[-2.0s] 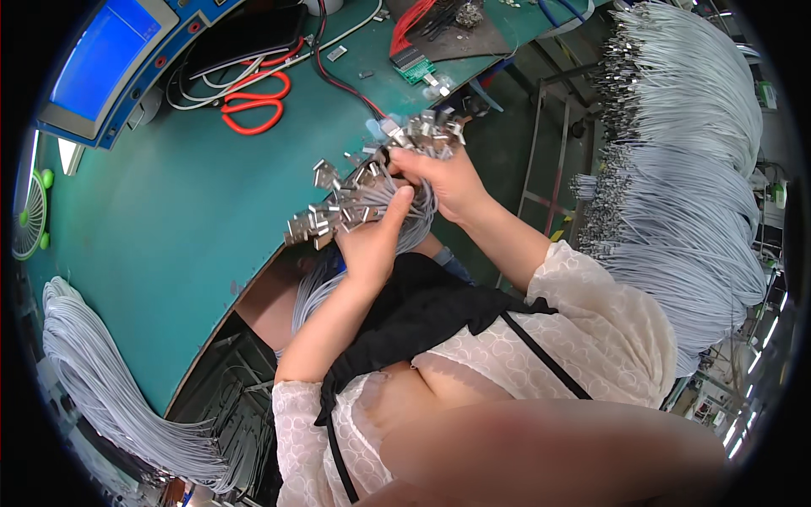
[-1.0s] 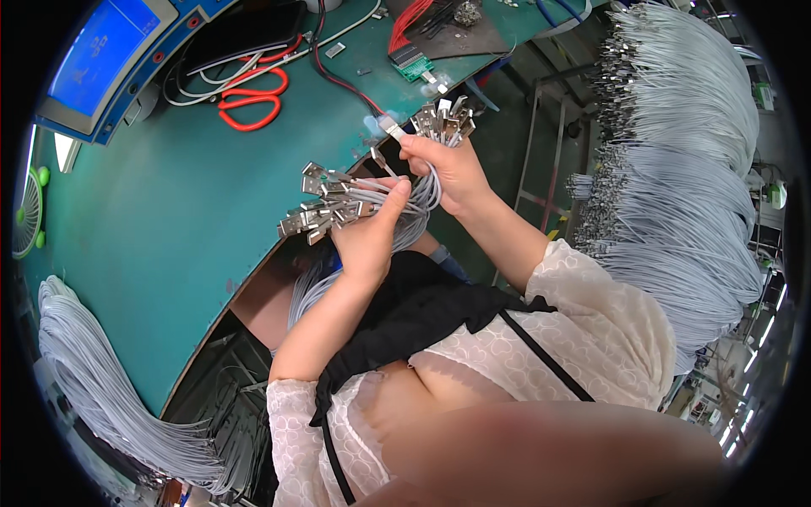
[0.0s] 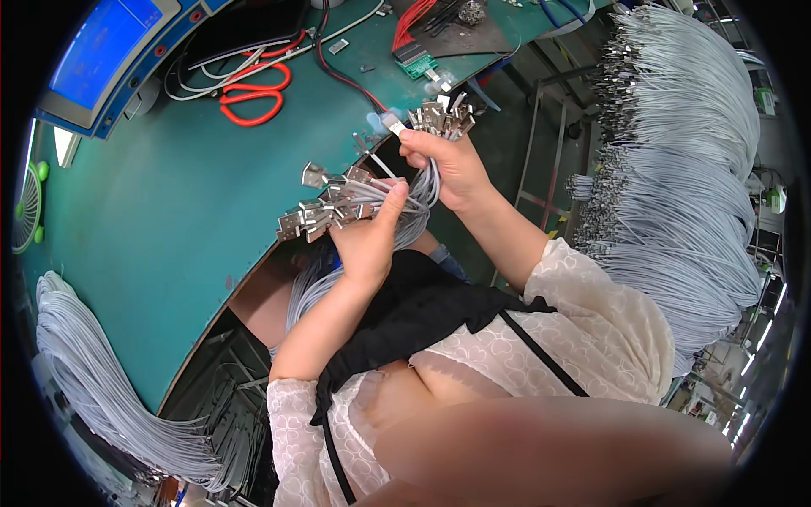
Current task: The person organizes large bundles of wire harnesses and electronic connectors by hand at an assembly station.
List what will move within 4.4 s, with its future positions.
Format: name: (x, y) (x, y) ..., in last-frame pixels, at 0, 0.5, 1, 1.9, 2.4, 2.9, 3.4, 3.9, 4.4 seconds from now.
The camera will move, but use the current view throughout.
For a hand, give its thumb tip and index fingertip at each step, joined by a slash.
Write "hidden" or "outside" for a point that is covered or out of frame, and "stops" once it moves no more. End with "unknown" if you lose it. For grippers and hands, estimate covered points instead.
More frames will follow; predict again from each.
left hand: (400, 187)/(388, 181) (409, 192)/(401, 189) (408, 184)/(395, 182) (416, 190)/(402, 181) (414, 191)/(392, 178) (410, 199)/(391, 197) (412, 185)/(396, 181) (408, 188)/(384, 179) (406, 201)/(387, 197)
right hand: (405, 134)/(404, 128) (406, 152)/(410, 146) (404, 138)/(406, 127) (388, 140)/(390, 131) (404, 134)/(407, 126) (405, 162)/(404, 147) (410, 138)/(416, 129) (408, 145)/(411, 137) (388, 146)/(392, 138)

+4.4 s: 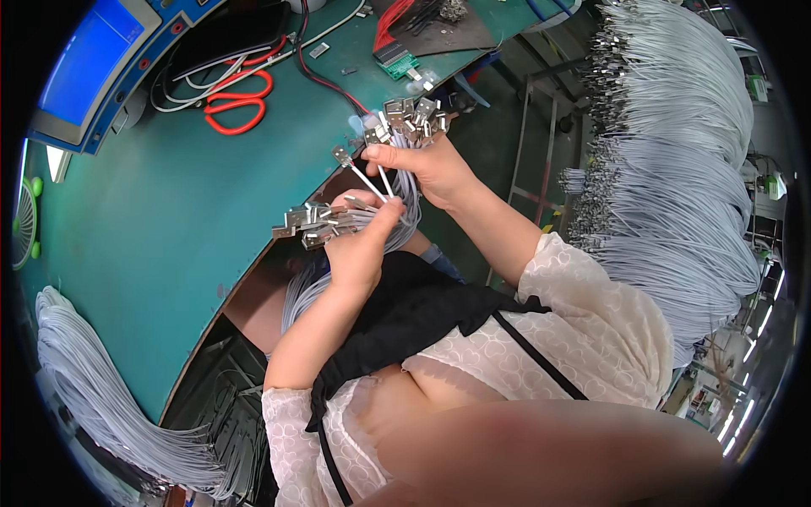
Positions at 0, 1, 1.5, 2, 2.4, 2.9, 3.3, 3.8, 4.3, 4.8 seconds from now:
left hand: (394, 202)/(376, 199) (411, 200)/(394, 202) (387, 187)/(367, 195) (390, 182)/(374, 193) (399, 190)/(386, 189) (394, 196)/(375, 199) (411, 204)/(383, 190) (395, 194)/(369, 189) (406, 202)/(380, 203) (390, 198)/(374, 208)
right hand: (374, 148)/(378, 139) (396, 159)/(399, 153) (398, 144)/(403, 141) (385, 141)/(388, 136) (393, 148)/(401, 141) (384, 134)/(390, 125) (394, 153)/(401, 146) (394, 137)/(399, 133) (439, 124)/(448, 103) (401, 136)/(394, 150)

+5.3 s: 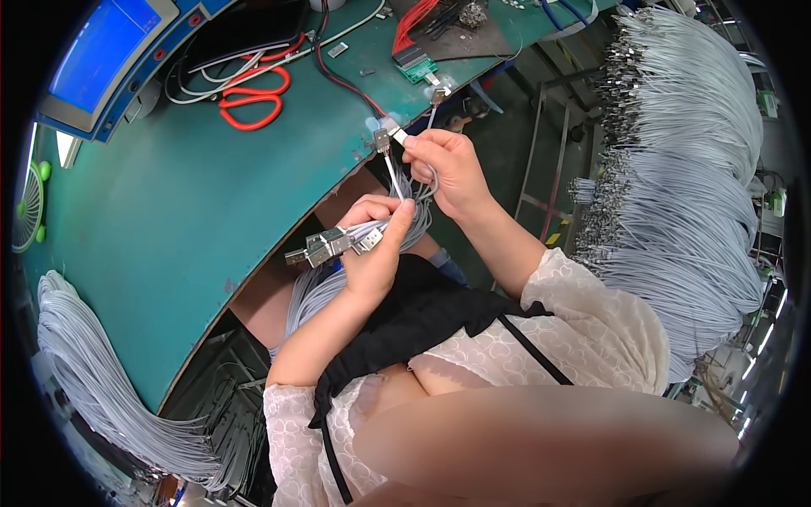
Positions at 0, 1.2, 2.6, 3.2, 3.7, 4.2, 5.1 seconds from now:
left hand: (409, 210)/(390, 223) (426, 210)/(405, 202) (411, 189)/(392, 195) (418, 206)/(399, 201) (423, 193)/(406, 193) (412, 193)/(403, 191) (401, 195)/(404, 190)
right hand: (412, 141)/(410, 154) (404, 139)/(406, 153) (408, 150)/(408, 160) (397, 147)/(396, 159) (404, 130)/(406, 145) (411, 140)/(414, 149) (406, 142)/(415, 148)

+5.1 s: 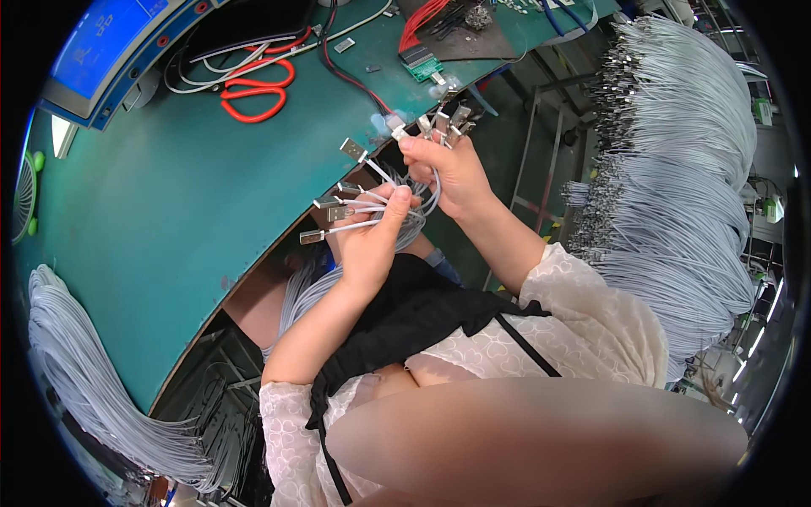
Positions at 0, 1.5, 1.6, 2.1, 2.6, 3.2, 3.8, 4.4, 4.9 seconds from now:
left hand: (402, 194)/(404, 189) (413, 197)/(414, 196) (414, 195)/(414, 194) (412, 178)/(403, 183) (416, 185)/(414, 183) (409, 193)/(410, 197) (407, 179)/(400, 184) (411, 206)/(396, 223) (390, 219)/(380, 216)
right hand: (408, 140)/(416, 147) (407, 140)/(411, 147) (411, 142)/(414, 150) (397, 139)/(397, 138) (413, 143)/(417, 144) (396, 147)/(400, 148) (405, 132)/(407, 136) (412, 132)/(413, 137) (412, 151)/(414, 152)

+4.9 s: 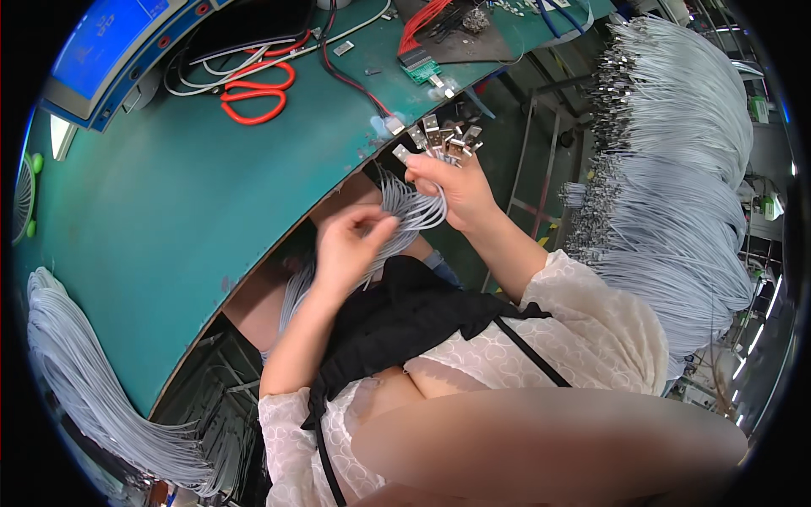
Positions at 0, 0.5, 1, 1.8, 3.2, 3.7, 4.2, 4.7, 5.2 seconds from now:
bundle of grey USB cables: (408, 221) (388, 238) (367, 265) (414, 256) (409, 231) (414, 244) (408, 243) (404, 241) (411, 246)
left hand: (390, 221)/(381, 219) (311, 254)/(296, 249) (281, 234)/(289, 236) (477, 241)/(483, 239) (398, 197)/(373, 179) (395, 198)/(371, 163) (389, 191)/(364, 161) (388, 193)/(365, 164) (406, 202)/(378, 171)
right hand: (414, 154)/(415, 155) (416, 140)/(416, 152) (451, 152)/(452, 160) (511, 142)/(510, 130) (404, 156)/(407, 164) (391, 153)/(401, 167) (393, 143)/(400, 156) (388, 133)/(392, 152) (400, 152)/(402, 169)

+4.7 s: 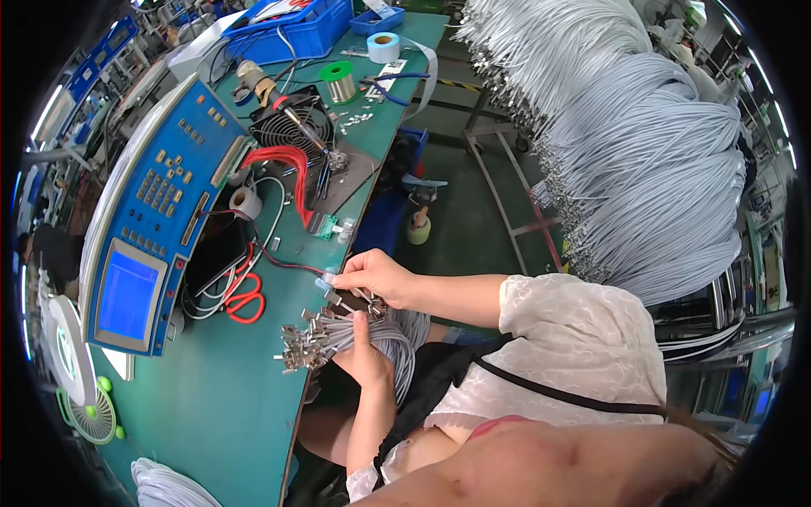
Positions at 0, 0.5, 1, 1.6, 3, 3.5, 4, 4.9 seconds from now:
left hand: (361, 318)/(337, 307) (376, 317)/(348, 307) (366, 306)/(341, 300) (379, 316)/(360, 312) (374, 311)/(360, 310) (370, 308)/(354, 305) (378, 311)/(355, 305) (368, 316)/(352, 316)
right hand: (335, 281)/(346, 291) (350, 288)/(360, 297) (347, 278)/(355, 286) (355, 287)/(361, 294) (348, 285)/(357, 295) (339, 287)/(350, 295) (345, 278)/(351, 285) (346, 276)/(355, 285)

